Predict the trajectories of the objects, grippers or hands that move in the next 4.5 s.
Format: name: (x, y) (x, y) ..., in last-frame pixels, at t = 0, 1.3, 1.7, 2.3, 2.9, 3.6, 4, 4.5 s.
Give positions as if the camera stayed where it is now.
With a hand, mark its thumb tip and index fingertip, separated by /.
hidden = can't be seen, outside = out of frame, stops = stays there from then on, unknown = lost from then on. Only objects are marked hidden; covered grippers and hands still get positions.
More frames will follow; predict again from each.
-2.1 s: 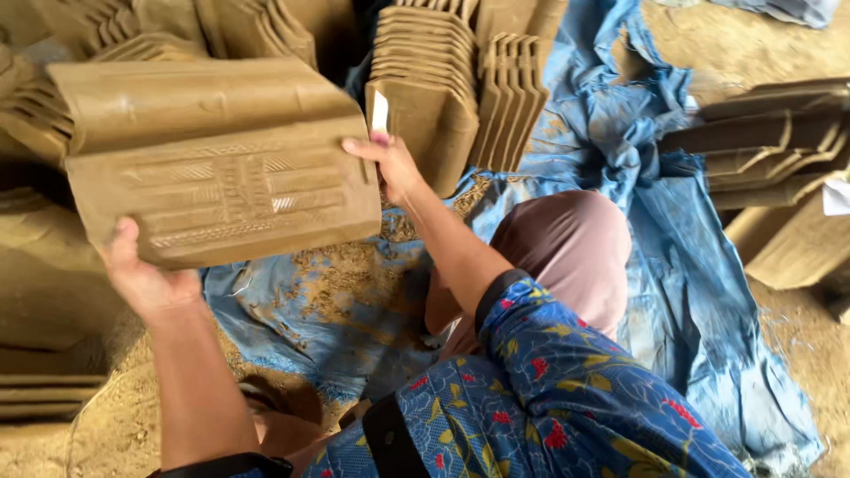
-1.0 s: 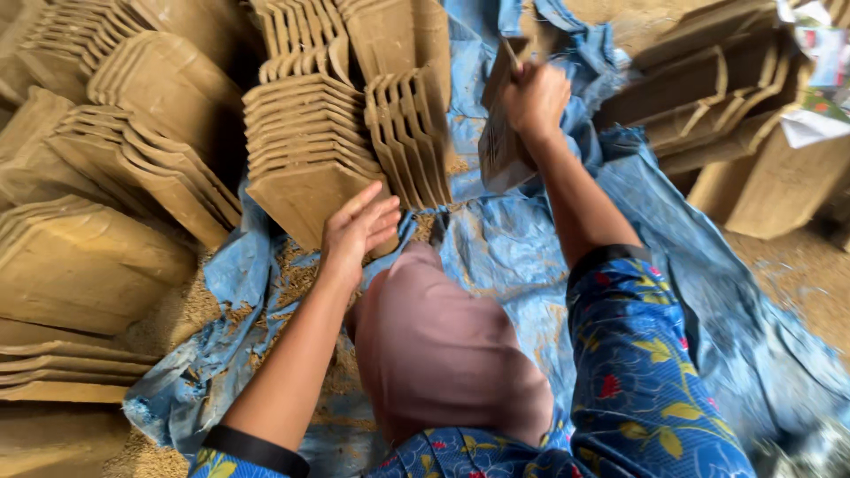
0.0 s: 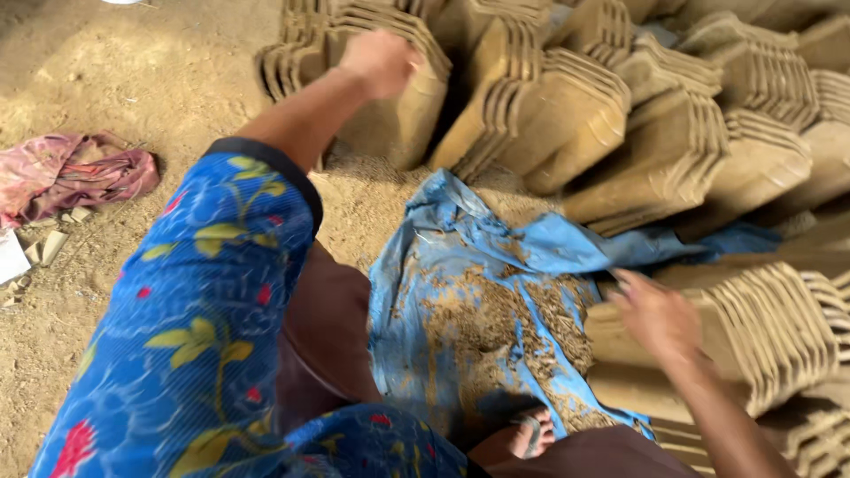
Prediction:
tan clay roof tile: (382, 104) hidden hidden (392, 182) (512, 283) (519, 299) (532, 297) (533, 304)
small knife with pink handle: (620, 284) (273, 49) (258, 77) (443, 163) (587, 302) (591, 322) (597, 331) (605, 341)
right hand: (621, 287)/(621, 266) (267, 50)/(278, 47) (257, 84)/(255, 56) (430, 170)/(442, 165) (578, 307)/(584, 313) (583, 341)/(582, 338) (576, 353)/(581, 344) (597, 358)/(596, 352)

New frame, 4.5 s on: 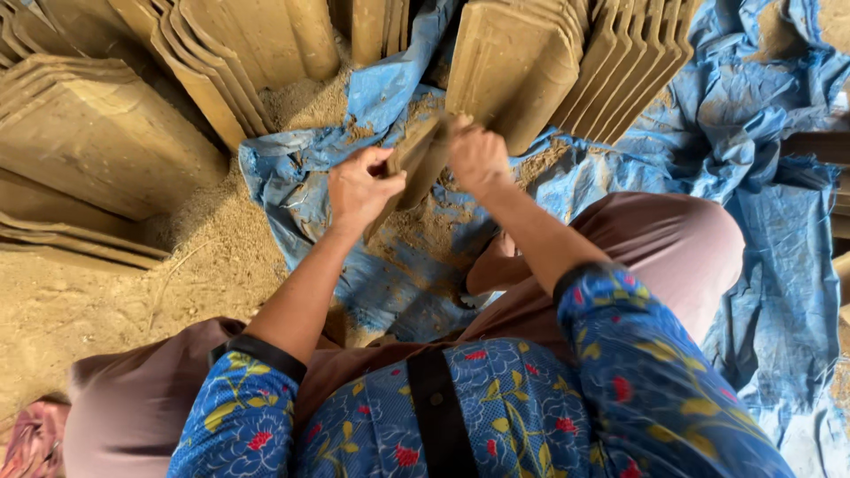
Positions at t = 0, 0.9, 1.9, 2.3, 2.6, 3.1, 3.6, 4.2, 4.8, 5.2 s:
tan clay roof tile: (413, 159) (409, 159) (397, 157) (396, 151) (394, 153) (375, 174) (369, 184) (376, 182) (346, 181) (341, 188)
small knife with pink handle: (450, 125) hidden (399, 179) (377, 149) (400, 157) (431, 169) (414, 170) hidden hidden hidden
left hand: (407, 173)/(387, 149) (403, 171)/(382, 147) (370, 162)/(360, 139) (363, 153)/(356, 132) (361, 150)/(356, 128) (360, 164)/(367, 148) (366, 171)/(366, 157) (368, 171)/(366, 158) (311, 170)/(308, 158) (295, 173)/(299, 165)
right hand: (458, 141)/(455, 138) (486, 161)/(491, 160) (384, 160)/(391, 193) (396, 156)/(390, 151) (419, 153)/(414, 145) (447, 187)/(443, 174) (432, 185)/(434, 178) (452, 172)/(452, 167) (416, 178)/(424, 180) (407, 191)/(408, 184)

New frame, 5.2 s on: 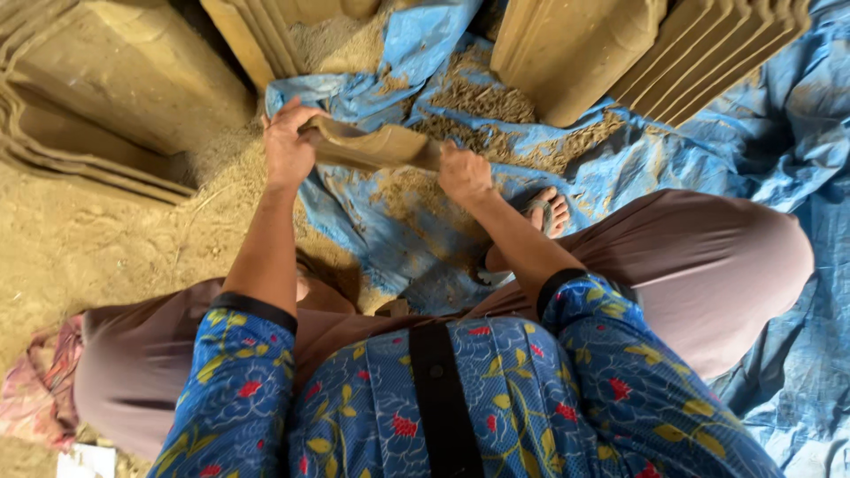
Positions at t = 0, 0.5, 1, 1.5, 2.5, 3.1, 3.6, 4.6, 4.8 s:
tan clay roof tile: (371, 146) (365, 147) (364, 146) (372, 145) (373, 140) (385, 146) (395, 151) (420, 129) (416, 136)
small knife with pink handle: hidden (424, 142) (438, 147) (466, 150) (386, 153) (473, 165) (468, 204) (390, 121) (430, 115)
left hand: (324, 125)/(328, 117) (308, 130)/(319, 113) (300, 130)/(313, 112) (309, 125)/(317, 117) (326, 131)/(321, 122) (353, 129)/(370, 122) (352, 87)/(361, 118) (370, 170)/(380, 157) (369, 171)/(376, 159)
right hand: (440, 157)/(442, 149) (441, 157)/(434, 145) (461, 161)/(454, 149) (474, 167)/(480, 153) (394, 124)/(382, 148) (475, 152)/(477, 175) (451, 192)/(457, 210) (411, 130)/(414, 134) (447, 132)/(439, 124)

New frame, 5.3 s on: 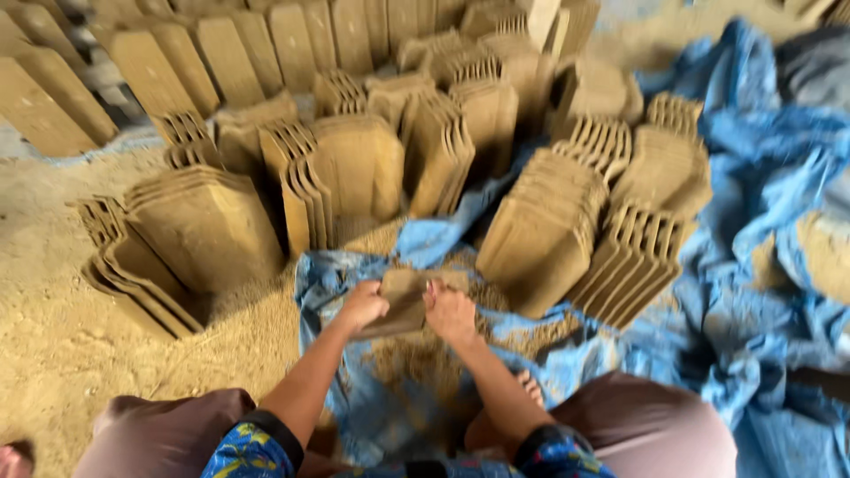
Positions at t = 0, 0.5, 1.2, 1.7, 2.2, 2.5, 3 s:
tan clay roof tile: (409, 300) (406, 309) (403, 317) (402, 315) (405, 307) (409, 315) (410, 315)
left hand: (388, 312)/(389, 304) (404, 321)/(404, 305) stops

